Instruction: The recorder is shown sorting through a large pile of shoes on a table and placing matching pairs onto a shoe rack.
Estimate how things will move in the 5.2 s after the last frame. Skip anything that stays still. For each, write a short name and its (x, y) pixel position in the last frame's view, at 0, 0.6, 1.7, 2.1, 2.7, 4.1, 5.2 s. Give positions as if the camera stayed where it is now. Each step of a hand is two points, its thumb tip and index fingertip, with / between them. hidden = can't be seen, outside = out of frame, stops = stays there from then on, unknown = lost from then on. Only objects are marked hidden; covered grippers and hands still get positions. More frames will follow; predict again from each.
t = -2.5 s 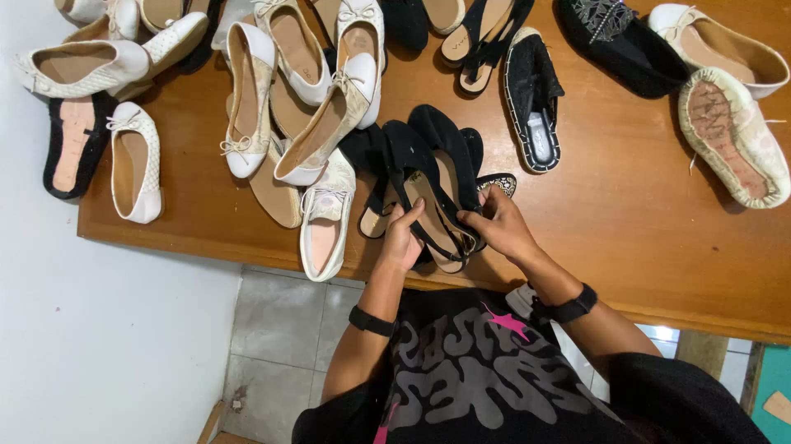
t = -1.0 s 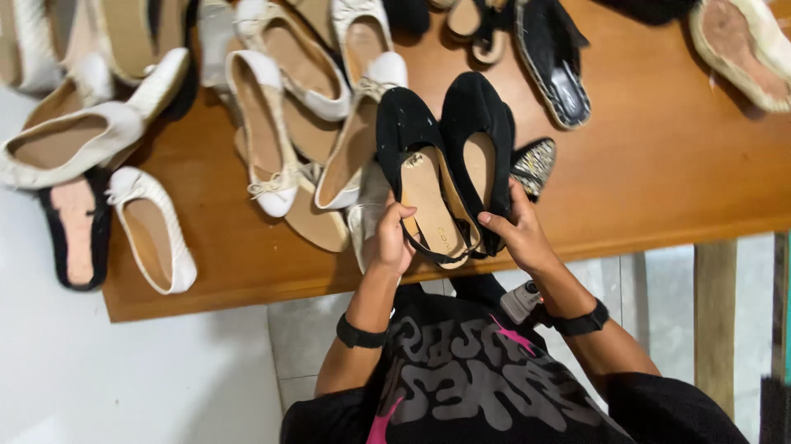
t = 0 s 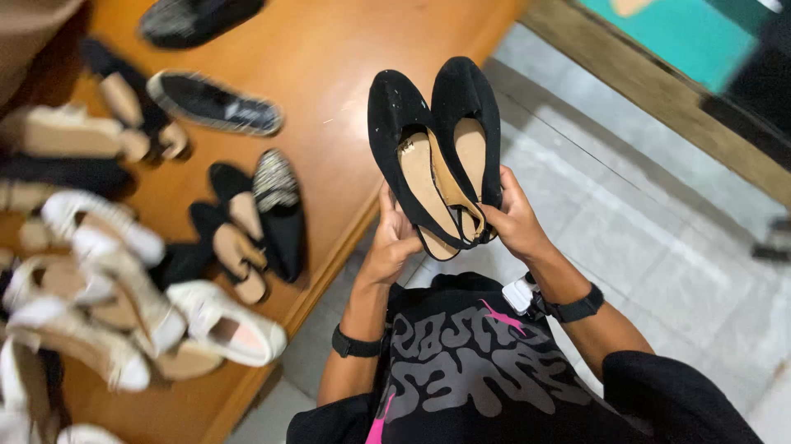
black slingback flat: (410, 160) (618, 96) outside outside outside outside outside
black slingback flat: (467, 142) (672, 117) outside outside outside outside outside
left hand: (425, 243)/(399, 166) (577, 161)/(576, 112) outside outside outside outside outside
right hand: (476, 203)/(480, 166) (633, 178)/(652, 147) outside outside outside outside outside

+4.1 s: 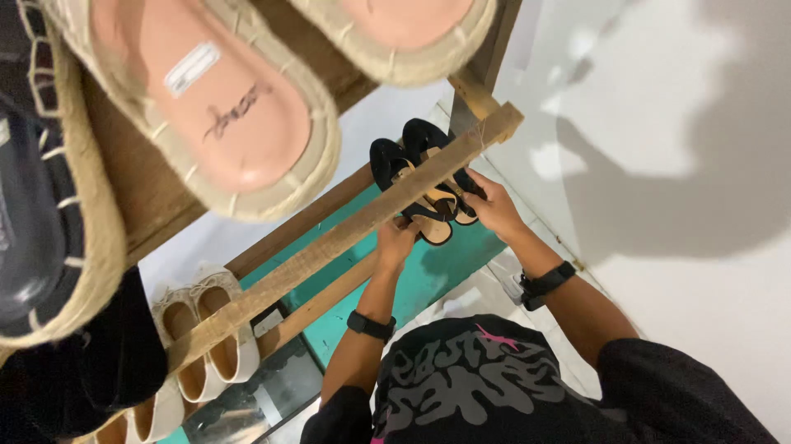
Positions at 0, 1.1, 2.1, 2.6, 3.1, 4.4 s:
black slingback flat: (405, 185) (415, 192) (410, 178) (409, 176) (396, 208) hidden
black slingback flat: (441, 166) (448, 157) (440, 151) (435, 150) (418, 188) hidden
left hand: (419, 222)/(413, 210) (417, 214)/(415, 207) (425, 211)/(419, 202) (425, 214)/(411, 209) (394, 295)/(378, 277) outside
right hand: (464, 196)/(465, 169) (471, 172)/(472, 153) (470, 179)/(469, 164) (469, 177)/(467, 165) (447, 254)/(440, 235) outside

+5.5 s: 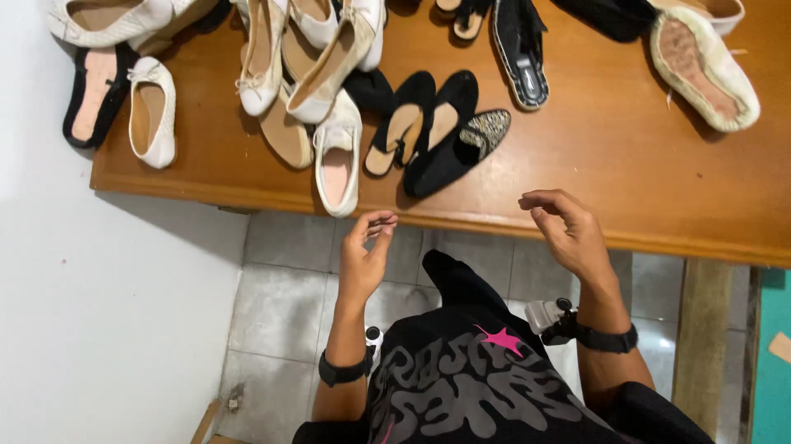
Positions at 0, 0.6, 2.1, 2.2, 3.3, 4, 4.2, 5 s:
black slingback flat: (471, 17) (471, 17) outside outside (566, 84) (578, 139) (572, 140) (558, 148)
black slingback flat: (447, 6) (447, 6) outside outside (622, 133) (628, 154) (616, 152) (610, 147)
left hand: (390, 226)/(391, 215) (441, 40)/(444, 33) outside outside (549, 137)/(555, 101) (570, 185)/(574, 158) (568, 188)/(567, 163) (558, 193)/(544, 157)
right hand: (535, 210)/(527, 199) outside outside outside (618, 167)/(616, 161) (639, 188)/(643, 169) (630, 191)/(643, 165) (618, 189)/(633, 161)

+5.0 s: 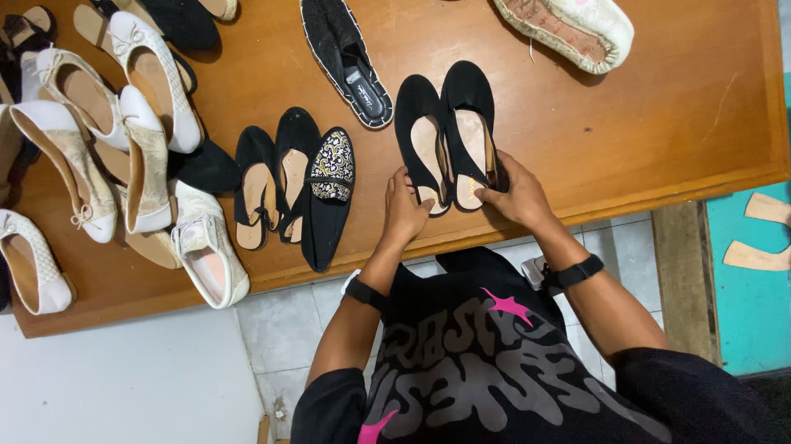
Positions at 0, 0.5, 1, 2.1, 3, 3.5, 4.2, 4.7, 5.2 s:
black slingback flat: (423, 144) (422, 143) (421, 144) (392, 146) (525, 258) outside outside outside outside
black slingback flat: (470, 133) (468, 133) (466, 135) (442, 143) (571, 294) outside outside outside outside
left hand: (431, 201)/(404, 167) (434, 202)/(407, 170) (429, 197)/(410, 172) (390, 202)/(385, 181) (485, 312)/(496, 287) outside outside outside outside
right hand: (477, 194)/(489, 151) (469, 195)/(485, 156) (471, 196)/(479, 171) (433, 211)/(438, 191) (522, 350)/(539, 325) outside outside outside outside

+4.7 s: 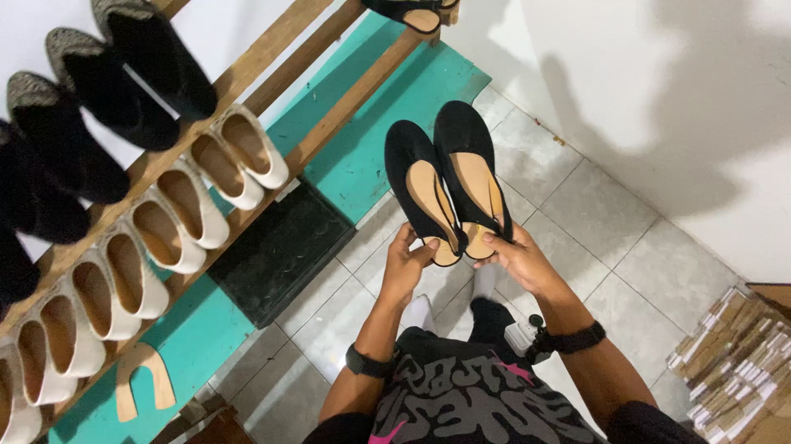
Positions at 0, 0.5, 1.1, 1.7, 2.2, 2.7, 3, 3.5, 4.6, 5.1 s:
black slingback flat: (420, 191) (439, 121) (367, 74) (340, 45) (341, 45) (341, 46) (342, 48) (341, 48) (346, 43) (346, 43)
black slingback flat: (472, 180) (475, 98) (395, 50) (367, 22) (370, 26) (368, 17) (365, 11) (362, 6) (369, 16) (369, 16)
left hand: (436, 240)/(429, 220) (466, 158)/(454, 145) (389, 91)/(380, 90) (360, 65)/(358, 63) (361, 65)/(354, 65) (362, 67)/(352, 59) (362, 68)/(351, 62) (362, 70)/(350, 64) (378, 89)/(364, 73) (399, 207)/(386, 200)
right hand: (487, 235)/(477, 223) (509, 138)/(497, 133) (419, 67)/(412, 63) (392, 32)/(389, 33) (394, 37)/(396, 30) (395, 57)/(403, 16) (395, 53)/(401, 18) (391, 49)/(396, 15) (427, 73)/(419, 61) (441, 148)/(431, 147)

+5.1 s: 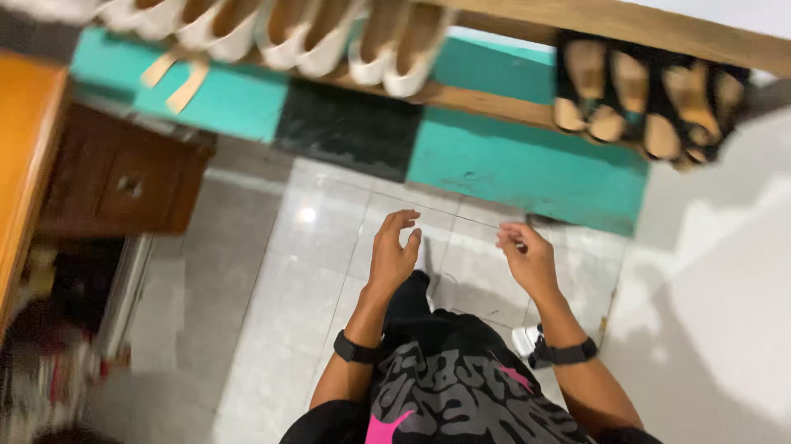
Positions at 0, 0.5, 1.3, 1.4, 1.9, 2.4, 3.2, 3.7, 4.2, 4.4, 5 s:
left hand: (416, 231)/(417, 215) (218, 361)/(211, 349) outside outside outside outside outside outside outside outside outside
right hand: (504, 239)/(502, 227) (324, 288)/(321, 279) (79, 374)/(80, 368) (59, 362)/(61, 357) outside outside outside outside outside outside outside

